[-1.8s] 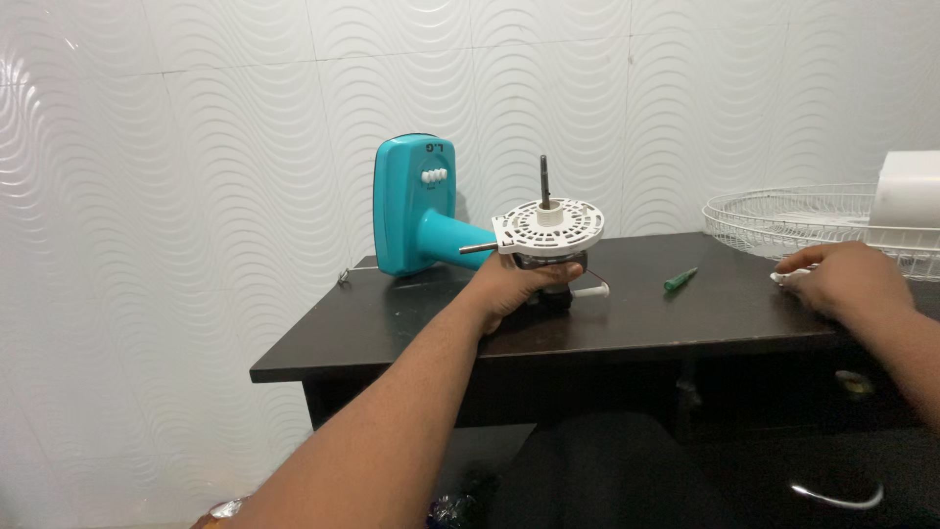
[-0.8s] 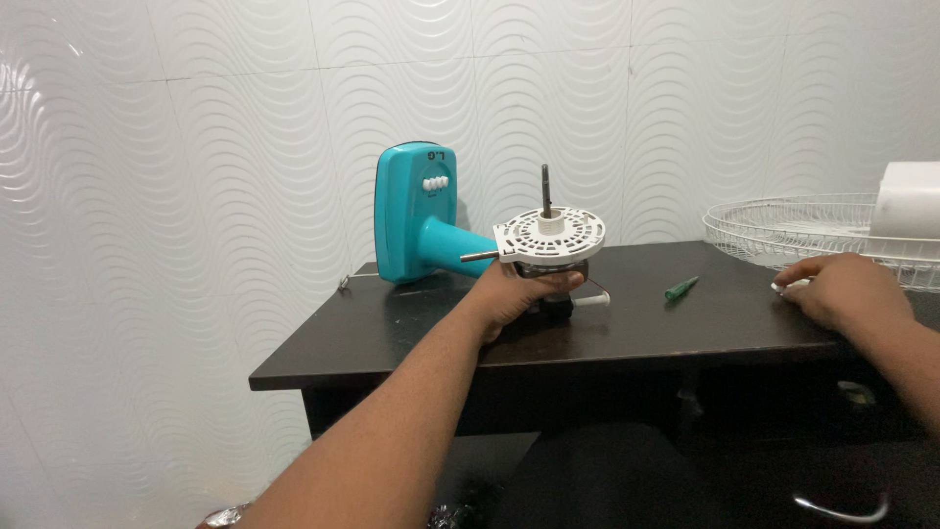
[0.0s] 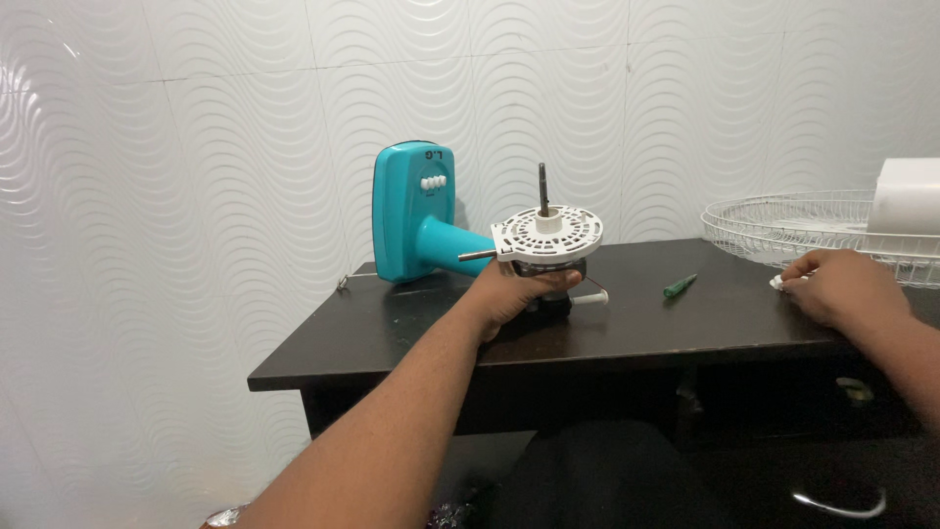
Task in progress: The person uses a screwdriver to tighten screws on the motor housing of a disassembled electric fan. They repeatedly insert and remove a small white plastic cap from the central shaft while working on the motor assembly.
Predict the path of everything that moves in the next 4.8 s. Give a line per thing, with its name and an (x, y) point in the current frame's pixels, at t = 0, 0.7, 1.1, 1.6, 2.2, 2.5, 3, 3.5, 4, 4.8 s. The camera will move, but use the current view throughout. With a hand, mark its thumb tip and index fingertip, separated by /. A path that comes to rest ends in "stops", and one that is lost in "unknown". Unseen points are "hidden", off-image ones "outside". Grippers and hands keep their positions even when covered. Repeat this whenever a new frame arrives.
small metal screw: hidden (654, 235) (575, 245) (565, 247) (574, 236) (587, 220) (580, 214) (585, 215) (588, 186) (562, 227)
left hand: (582, 284)/(566, 260) (587, 284)/(571, 263) (582, 286)/(567, 261) (582, 285)/(562, 256) (583, 292)/(568, 259) (586, 288)/(569, 255) (583, 283)/(571, 256) (578, 273)/(517, 212) (577, 273)/(526, 221) (575, 270)/(523, 220)
right hand: (790, 288)/(799, 291) (665, 241)/(660, 238) (586, 255)/(575, 244) (577, 259)/(570, 245) (580, 241)/(590, 232) (602, 233)/(609, 228) (583, 224)/(591, 221) (590, 217)/(600, 222) (593, 193)/(596, 191) (573, 236)/(571, 227)

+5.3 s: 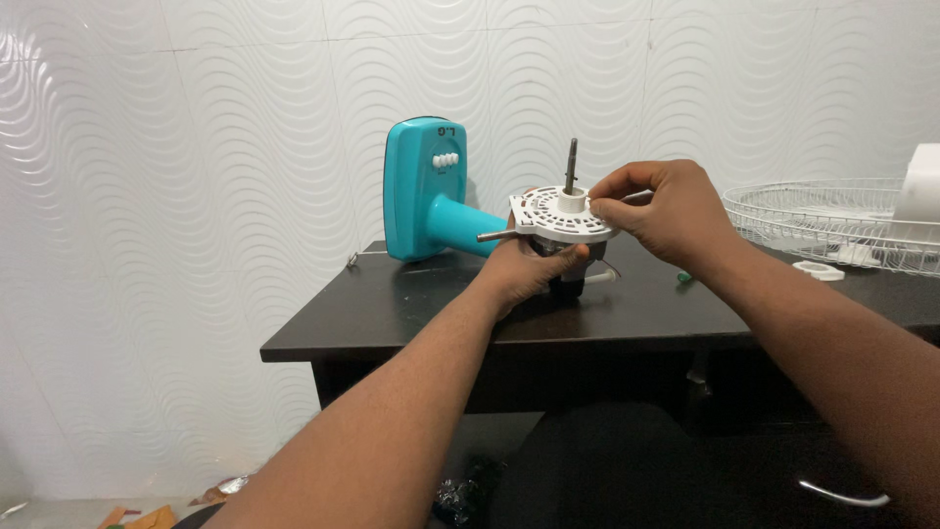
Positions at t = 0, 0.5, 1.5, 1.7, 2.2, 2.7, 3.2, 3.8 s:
small metal screw: (589, 201) (589, 202) (594, 190) (594, 187) (593, 184) (598, 179) (579, 210) (577, 210)
left hand: (592, 252)/(551, 210) (590, 251)/(547, 216) (593, 253)/(542, 206) (591, 253)/(540, 199) (593, 259)/(533, 189) stops
right hand: (600, 212)/(597, 205) (602, 209)/(596, 201) (606, 199)/(600, 189) (605, 195)/(599, 187) (607, 191)/(604, 187) (607, 188)/(608, 180) (590, 216)/(586, 207) (588, 218)/(583, 206)

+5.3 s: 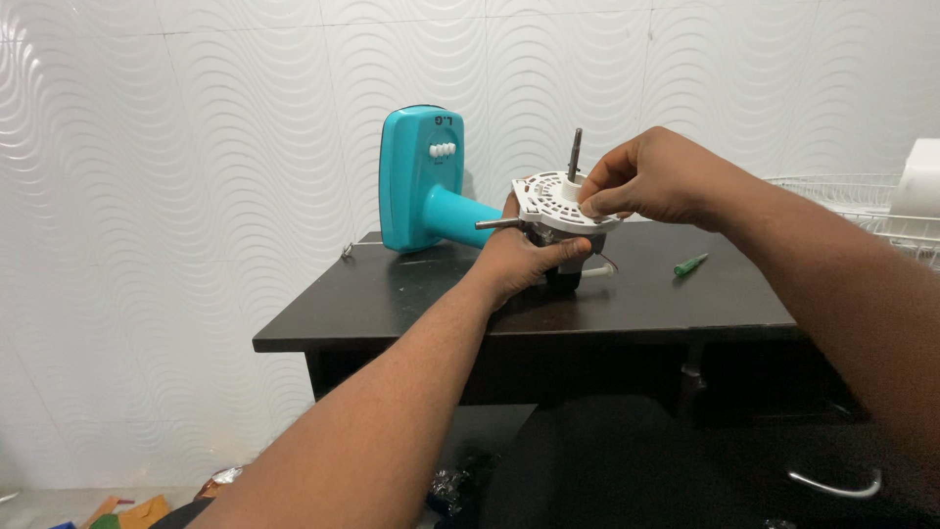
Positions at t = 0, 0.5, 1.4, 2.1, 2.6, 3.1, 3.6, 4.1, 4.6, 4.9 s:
white perforated motor cover: (567, 201) (565, 201) (563, 200) (563, 199) (563, 199) (567, 197) (561, 194) (550, 182) stops
left hand: (591, 249)/(534, 186) (589, 247)/(533, 187) (591, 246)/(534, 185) (583, 241)/(525, 172) (581, 240)/(527, 183) (581, 235)/(534, 184) (580, 228)/(522, 186) (560, 200)/(550, 214) (579, 217)/(562, 208) (575, 204)/(566, 205)
right hand: (590, 215)/(591, 208) (587, 211)/(596, 206) (591, 211)/(588, 202) (586, 214)/(579, 204) (589, 210)/(589, 199) (581, 236)/(583, 203) (591, 220)/(584, 196) (576, 202)/(570, 184) (589, 200)/(584, 185) (590, 196)/(581, 186)

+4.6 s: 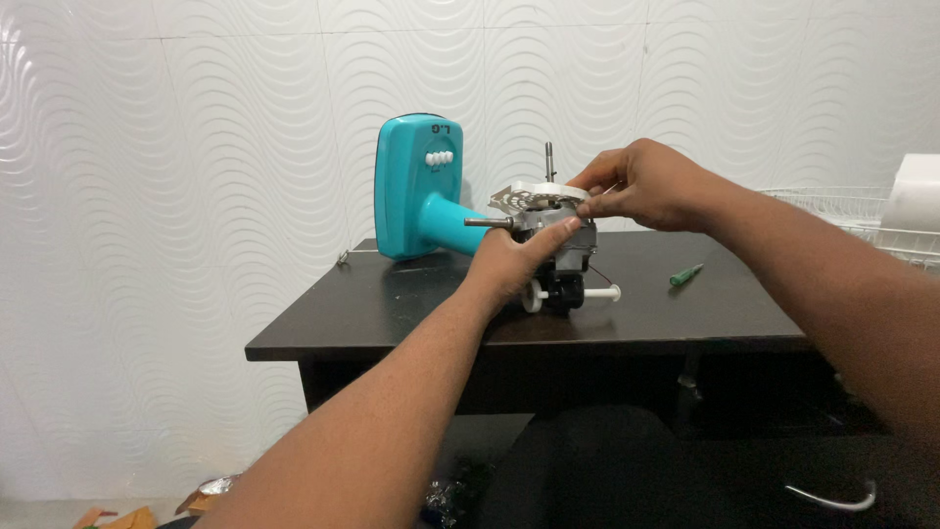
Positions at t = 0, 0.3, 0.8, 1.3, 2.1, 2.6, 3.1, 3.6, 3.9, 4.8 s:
white perforated motor cover: (543, 194) (548, 193) (552, 193) (552, 194) (553, 206) (561, 209) (563, 214) (562, 211) (558, 215) (576, 229)
green screwdriver: (684, 275) (684, 275) (684, 275) (684, 275) (684, 275) (684, 275) (672, 276) (662, 277) (723, 230) (644, 201)
left hand: (574, 228)/(557, 219) (569, 215)/(561, 216) (570, 217)/(562, 215) (575, 225)/(558, 212) (576, 251)/(552, 226) (584, 263)/(547, 214) (583, 269)/(555, 225) (580, 268)/(560, 234) (575, 270)/(556, 235) (584, 287)/(557, 218)
right hand: (584, 211)/(578, 196) (585, 207)/(576, 197) (587, 211)/(578, 198) (587, 207)/(578, 195) (581, 235)/(577, 210) (644, 199)/(650, 202) (683, 290)/(669, 277) (668, 284)/(661, 272) (713, 241)/(707, 234) (649, 190)/(646, 174)

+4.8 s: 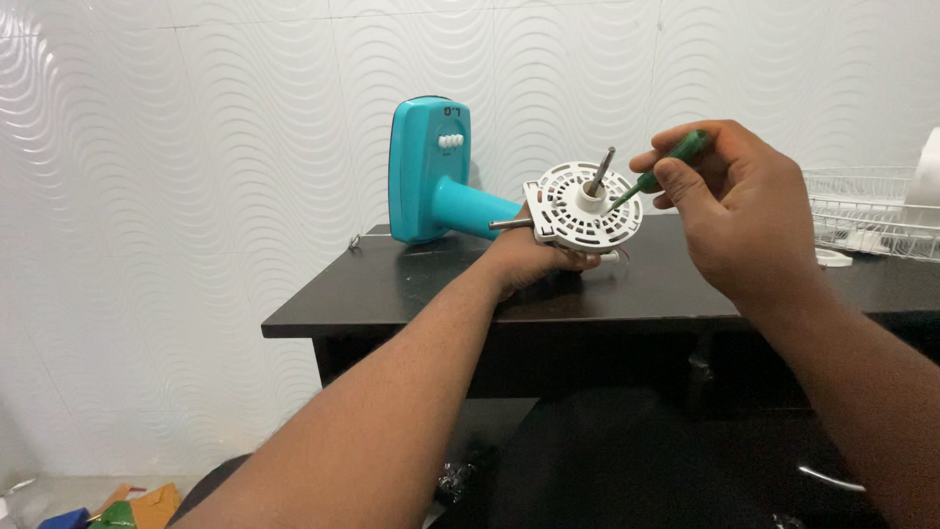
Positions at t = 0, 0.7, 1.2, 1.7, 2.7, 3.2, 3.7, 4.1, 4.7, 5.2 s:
white perforated motor cover: (586, 207) (587, 207) (586, 207) (594, 216) (605, 232) (609, 239) (615, 242) (617, 242) stops
green screwdriver: (658, 169) (654, 173) (649, 174) (669, 204) (670, 263) (685, 270) (680, 271) (695, 280) (683, 281) (680, 280)
small metal screw: (605, 213) (606, 213) (607, 215) (618, 230) (633, 259) (634, 265) (640, 269) stops
left hand: (595, 266)/(567, 197) (599, 266)/(569, 188) (598, 268)/(561, 190) (602, 281)/(589, 203) (606, 285)/(596, 218) (600, 291)/(583, 216) (600, 291)/(586, 215) (607, 286)/(591, 216) (609, 292)/(591, 215) (609, 295)/(592, 219)
right hand: (663, 160)/(660, 145) (664, 176)/(649, 148) (658, 181)/(643, 151) (654, 210)/(677, 212) (691, 265)/(705, 294) (683, 288)/(704, 270) (682, 272)/(699, 297) (682, 298)/(703, 277) (677, 291)/(699, 284) (685, 274)/(698, 286)

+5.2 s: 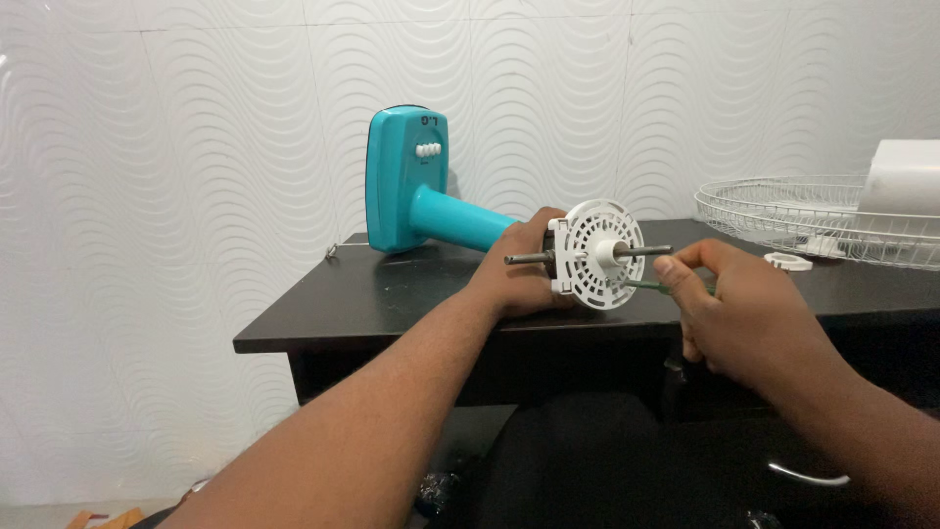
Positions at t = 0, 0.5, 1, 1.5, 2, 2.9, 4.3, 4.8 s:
right hand: (661, 281)/(673, 292) (660, 293)/(664, 301) (660, 307)/(676, 301) (656, 312)/(680, 294) (666, 272)/(670, 290) (640, 292)/(652, 295) (663, 289)/(678, 295) (661, 283)/(676, 315)

